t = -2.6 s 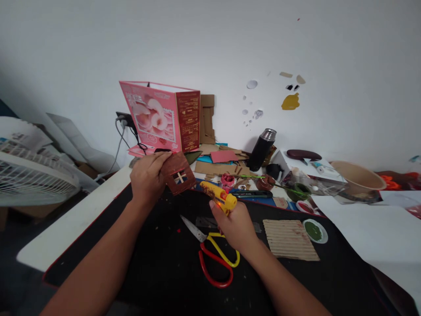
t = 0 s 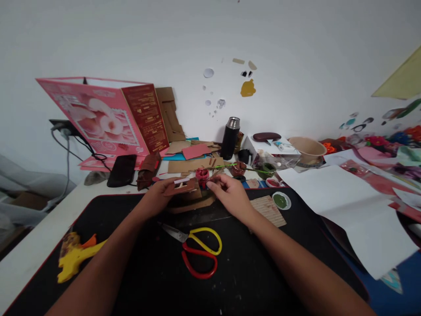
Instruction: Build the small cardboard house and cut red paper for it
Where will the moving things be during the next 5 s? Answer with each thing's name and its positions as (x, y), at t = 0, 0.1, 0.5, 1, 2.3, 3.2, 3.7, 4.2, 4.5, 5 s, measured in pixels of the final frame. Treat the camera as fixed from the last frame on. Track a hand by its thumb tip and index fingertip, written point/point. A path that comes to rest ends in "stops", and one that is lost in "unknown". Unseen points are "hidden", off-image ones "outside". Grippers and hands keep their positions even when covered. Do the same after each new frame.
left hand: (185, 186)/(189, 183) (186, 187)/(191, 182) (181, 185)/(188, 175) (179, 183)/(180, 174) (186, 186)/(182, 192) (184, 182)/(184, 187) (182, 197)/(183, 197) (183, 202)/(182, 203) (183, 203)/(181, 201) (185, 196)/(184, 194)
right hand: (208, 183)/(208, 184) (206, 181)/(205, 179) (202, 185)/(195, 178) (204, 185)/(194, 177) (207, 180)/(204, 180) (201, 185)/(203, 194) (203, 187)/(203, 191) stops

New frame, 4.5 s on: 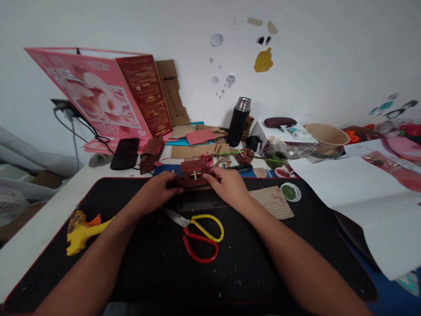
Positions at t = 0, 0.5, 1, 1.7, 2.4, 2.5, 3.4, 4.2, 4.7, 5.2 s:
left hand: (184, 189)/(183, 187) (187, 183)/(186, 180) (188, 179)/(188, 179) (186, 179)/(185, 180) (188, 185)/(187, 183) (188, 185)/(187, 184) (189, 183)/(188, 181) (185, 186)/(186, 180) (188, 189)/(188, 183) (190, 188)/(191, 183)
right hand: (204, 175)/(205, 177) (205, 176)/(207, 179) (205, 177)/(208, 180) (208, 175)/(209, 178) (208, 177)/(209, 180) (207, 177)/(209, 180) (208, 176)/(208, 179) (208, 178)/(209, 184) stops

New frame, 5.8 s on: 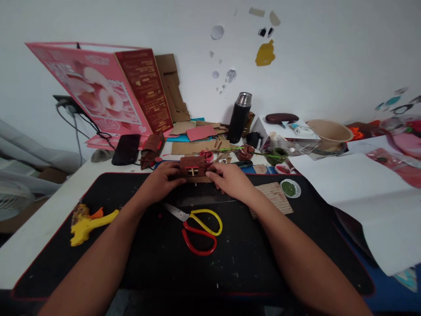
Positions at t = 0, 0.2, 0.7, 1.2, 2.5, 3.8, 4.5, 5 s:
left hand: (187, 179)/(187, 178) (188, 179)/(186, 178) (187, 175)/(184, 176) (188, 176)/(185, 176) (187, 178)/(187, 178) (182, 172)/(185, 160) (180, 169)/(189, 164) (176, 166)/(173, 180)
right hand: (208, 174)/(207, 176) (206, 176)/(208, 177) (215, 168)/(215, 171) (205, 177)/(203, 169) (206, 171)/(203, 173) (204, 173)/(205, 176) (205, 169)/(209, 177) (204, 170)/(206, 175)

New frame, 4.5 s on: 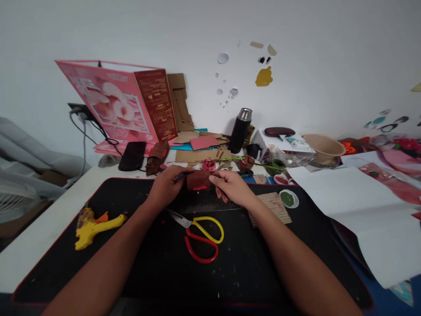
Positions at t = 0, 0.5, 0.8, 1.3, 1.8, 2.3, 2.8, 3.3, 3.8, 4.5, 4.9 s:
left hand: (184, 176)/(193, 171) (181, 174)/(178, 187) (194, 179)/(178, 196) (197, 179)/(184, 192) (198, 180)/(186, 189) (197, 180)/(186, 189) (197, 180)/(186, 189) (192, 177)/(183, 188) (190, 178)/(188, 171) (189, 174)/(189, 171) (192, 193)/(190, 168)

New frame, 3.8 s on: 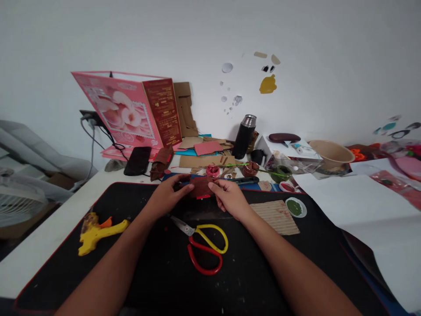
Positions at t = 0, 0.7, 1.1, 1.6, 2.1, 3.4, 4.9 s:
small brown cardboard house: (201, 187) (202, 183) (201, 185) (201, 185) (198, 179) (198, 184) (198, 187)
left hand: (195, 184)/(192, 176) (194, 179)/(193, 176) (196, 198)/(195, 174) (196, 197)/(196, 177) (194, 189)/(189, 169) (197, 195)/(195, 194) (198, 200)/(204, 194)
right hand: (208, 182)/(212, 192) (212, 179)/(212, 186) (213, 179)/(212, 185) (215, 179)/(212, 183) (216, 177)/(214, 177) (210, 189)/(209, 191) (204, 199)/(203, 202)

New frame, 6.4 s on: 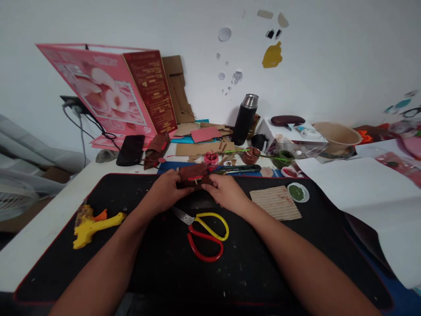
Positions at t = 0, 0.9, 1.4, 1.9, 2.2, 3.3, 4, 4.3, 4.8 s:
small brown cardboard house: (193, 176) (193, 175) (192, 175) (194, 176) (195, 177) (195, 175) (189, 172) (185, 172) (195, 180)
left hand: (194, 188)/(198, 184) (191, 189)/(190, 186) (189, 189)/(191, 182) (193, 189)/(197, 182) (194, 189)/(197, 182) (190, 188)/(187, 186) (184, 182)/(183, 182) (182, 182)/(180, 181) (186, 185)/(184, 182)
right hand: (203, 186)/(205, 190) (204, 186)/(206, 190) (204, 185)/(206, 188) (201, 190)/(203, 191) (201, 189)/(199, 190) (204, 186)/(206, 190) (209, 174)/(208, 178) (225, 156)/(221, 161) (214, 174)/(214, 176)

